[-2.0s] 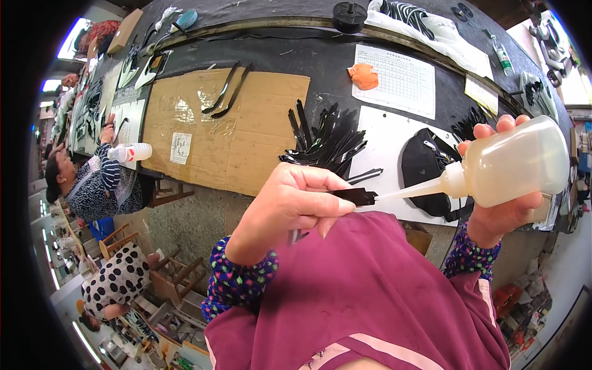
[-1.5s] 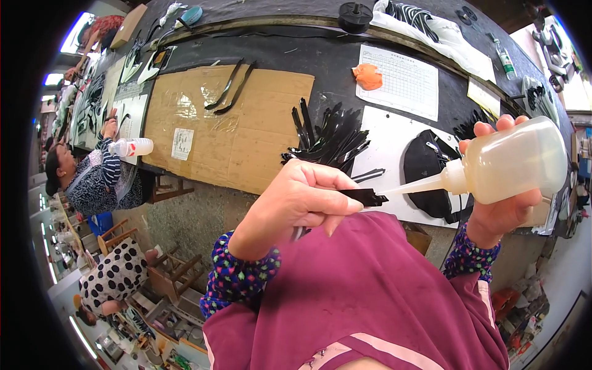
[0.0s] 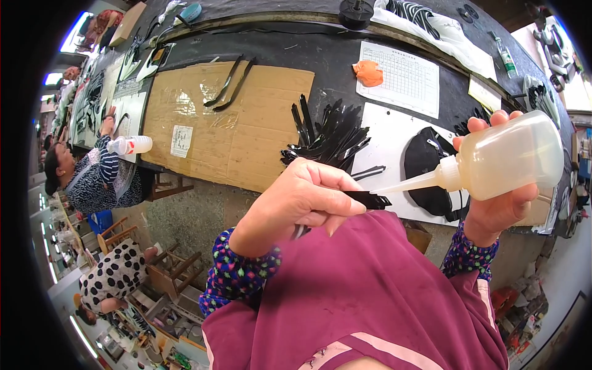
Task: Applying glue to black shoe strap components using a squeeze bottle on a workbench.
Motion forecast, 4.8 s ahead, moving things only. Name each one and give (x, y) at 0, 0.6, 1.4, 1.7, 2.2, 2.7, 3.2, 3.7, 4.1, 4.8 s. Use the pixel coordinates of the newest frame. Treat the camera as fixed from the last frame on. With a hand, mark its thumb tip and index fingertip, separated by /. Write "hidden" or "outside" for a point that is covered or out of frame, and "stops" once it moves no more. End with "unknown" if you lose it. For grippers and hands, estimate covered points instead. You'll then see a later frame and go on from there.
translucent glue squeeze bottle: (502, 158) (501, 159) (504, 165) (504, 169) (500, 161) (433, 127) (445, 137) hidden hidden (478, 151)
glossy black shoe strap: (367, 199) (365, 200) (357, 195) (359, 194) (347, 193) (254, 107) (252, 92) stops
left hand: (355, 208)/(360, 202) (352, 208)/(361, 202) (348, 202)/(355, 197) (345, 199)/(354, 195) (338, 198)/(345, 192) (266, 105)/(265, 110) (283, 83)/(275, 73) (359, 149)/(353, 144) (358, 156)/(354, 151) (338, 171)/(337, 148)
right hand: (535, 192)/(507, 108) (533, 192)/(505, 108) (534, 200)/(509, 116) (533, 201)/(509, 117) (533, 195)/(504, 114) (456, 132)/(440, 104) (465, 139)/(452, 120) unknown

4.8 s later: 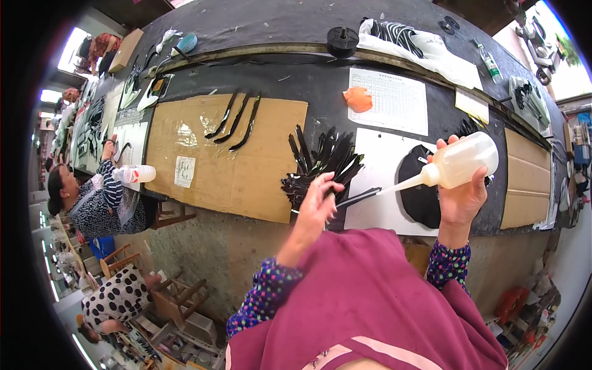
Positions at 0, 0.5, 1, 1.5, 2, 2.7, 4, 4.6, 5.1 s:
translucent glue squeeze bottle: (462, 162) (469, 169) (484, 188) (479, 188) (481, 187) (477, 184) (478, 195) (473, 199) (450, 182)
glossy black shoe strap: (329, 191) (353, 217) (351, 227) (353, 231) (356, 234) (357, 236) (348, 233) (343, 234) (319, 234)
left hand: (335, 194)/(332, 173) (354, 225)/(353, 215) (349, 235)/(348, 221) (348, 241)/(348, 225) (351, 243)/(352, 226) (351, 245)/(351, 230) (347, 243)/(348, 224) (339, 243)/(340, 224) (316, 241)/(317, 225)
right hand: (490, 170)/(465, 137) (495, 180)/(468, 141) (512, 225)/(493, 142) (504, 219)/(484, 140) (508, 223)/(486, 138) (503, 214)/(478, 133) (507, 246)/(487, 150) (504, 244)/(481, 152) (477, 209)/(453, 135)

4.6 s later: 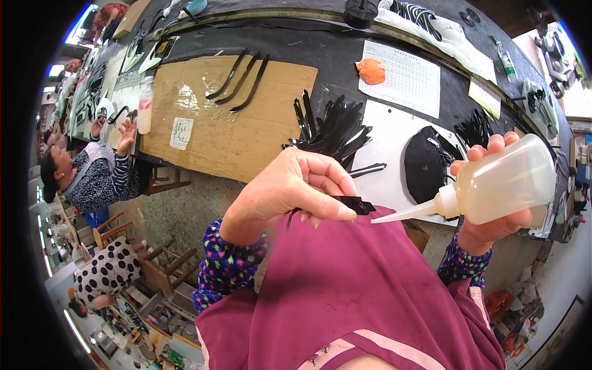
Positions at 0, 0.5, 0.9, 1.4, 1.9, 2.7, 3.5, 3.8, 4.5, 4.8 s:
translucent glue squeeze bottle: (498, 182) (474, 160) (442, 142) (428, 128) (423, 119) (438, 116) (472, 137) (477, 146) (453, 128) (454, 131)
glossy black shoe strap: (352, 204) (320, 201) (294, 188) (272, 176) (268, 174) (276, 65) (265, 85) stops
glossy black shoe strap: hidden hidden hidden hidden hidden hidden hidden hidden (308, 172) (322, 186)
left hand: (345, 215)/(348, 194) (318, 211)/(321, 193) (294, 199)/(299, 182) (275, 189)/(281, 173) (269, 186)/(276, 173) (282, 74)/(277, 71) (358, 155)/(356, 145) (352, 156)/(349, 139) (319, 178)/(307, 159) (322, 176)/(324, 178)
right hand: (526, 236)/(508, 134) (504, 192)/(479, 113) (478, 170)/(446, 93) (469, 152)/(436, 80) (459, 139)/(427, 75) (459, 113)/(446, 99) (496, 142)/(476, 118) (501, 155)/(479, 125) (481, 134)/(457, 105) (478, 140)/(454, 107)

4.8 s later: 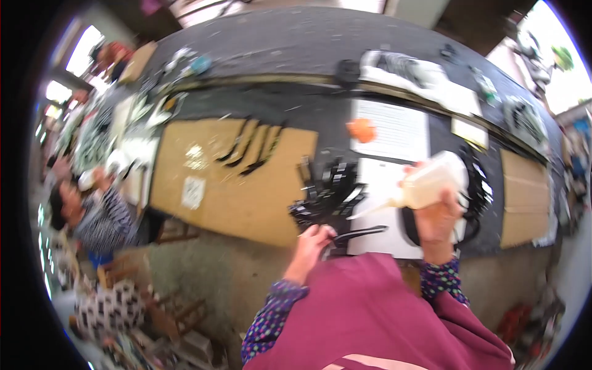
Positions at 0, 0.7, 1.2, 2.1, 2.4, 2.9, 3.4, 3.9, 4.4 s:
translucent glue squeeze bottle: (430, 182) (433, 183) (326, 206) (418, 201) (411, 224) (408, 222) (411, 215) (414, 215) (417, 215)
glossy black shoe strap: (326, 239) (298, 201) (248, 248) (295, 267) (304, 281) (309, 278) (311, 275) (314, 274) (317, 272)
left hand: (325, 230)/(327, 231) (296, 190)/(301, 189) (228, 236)/(229, 229) (290, 272)/(296, 266) (298, 283)/(301, 284) (300, 280)/(306, 281) (304, 279)/(308, 278) (305, 276)/(310, 277) (307, 276)/(315, 272)
right hand: (449, 188)/(430, 160) (456, 185)/(428, 157) (334, 198)/(324, 196) (459, 223)/(413, 150) (452, 267)/(413, 167) (445, 263)/(411, 169) (448, 253)/(415, 164) (448, 249)/(415, 162) (452, 252)/(420, 164)

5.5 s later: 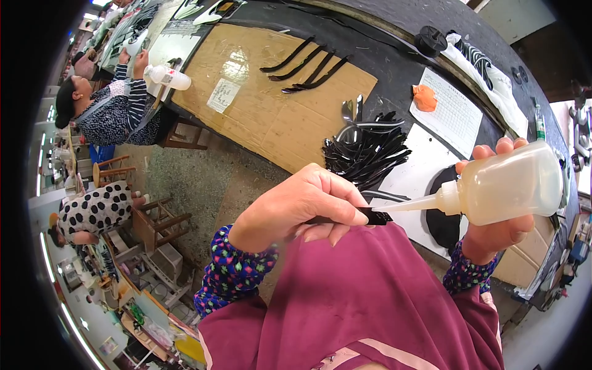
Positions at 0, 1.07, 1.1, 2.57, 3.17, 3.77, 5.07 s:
translucent glue squeeze bottle: (503, 185) (504, 192) (504, 192) (485, 136) (498, 159) (511, 180) (531, 197)
glossy black shoe strap: (370, 216) (364, 209) (365, 210) (326, 93) (338, 85) stops
glossy black shoe strap: hidden hidden hidden hidden hidden (385, 128) (380, 192)
left hand: (358, 216)/(364, 215) (353, 210)/(360, 210) (353, 210)/(360, 211) (355, 76)/(352, 65) (388, 138)/(386, 124) (382, 134)/(384, 130) (385, 178)/(390, 167)
right hand: (525, 229)/(513, 135) (525, 246)/(519, 147) (525, 246)/(520, 147) (504, 138)/(491, 124) (518, 168)/(502, 144) (532, 199)/(517, 158) (553, 232)/(540, 163)

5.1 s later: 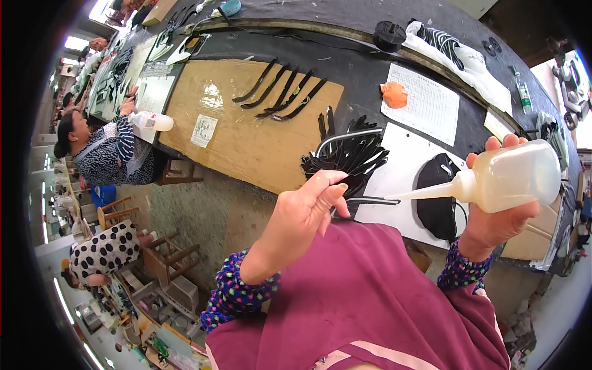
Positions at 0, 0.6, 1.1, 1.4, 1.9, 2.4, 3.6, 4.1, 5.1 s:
translucent glue squeeze bottle: (509, 178) (500, 175) (498, 170) (501, 172) (496, 167) hidden hidden (495, 174) (489, 170)
glossy black shoe strap: (339, 205) (366, 203) (364, 198) (364, 195) (366, 200) (365, 201) (363, 198) stops
left hand: (340, 192)/(346, 179) (352, 201)/(353, 215) unknown
right hand: (540, 212)/(516, 137) (530, 207)/(505, 130) (527, 200)/(503, 126) (529, 203)/(505, 128) (528, 196)/(501, 123) unknown

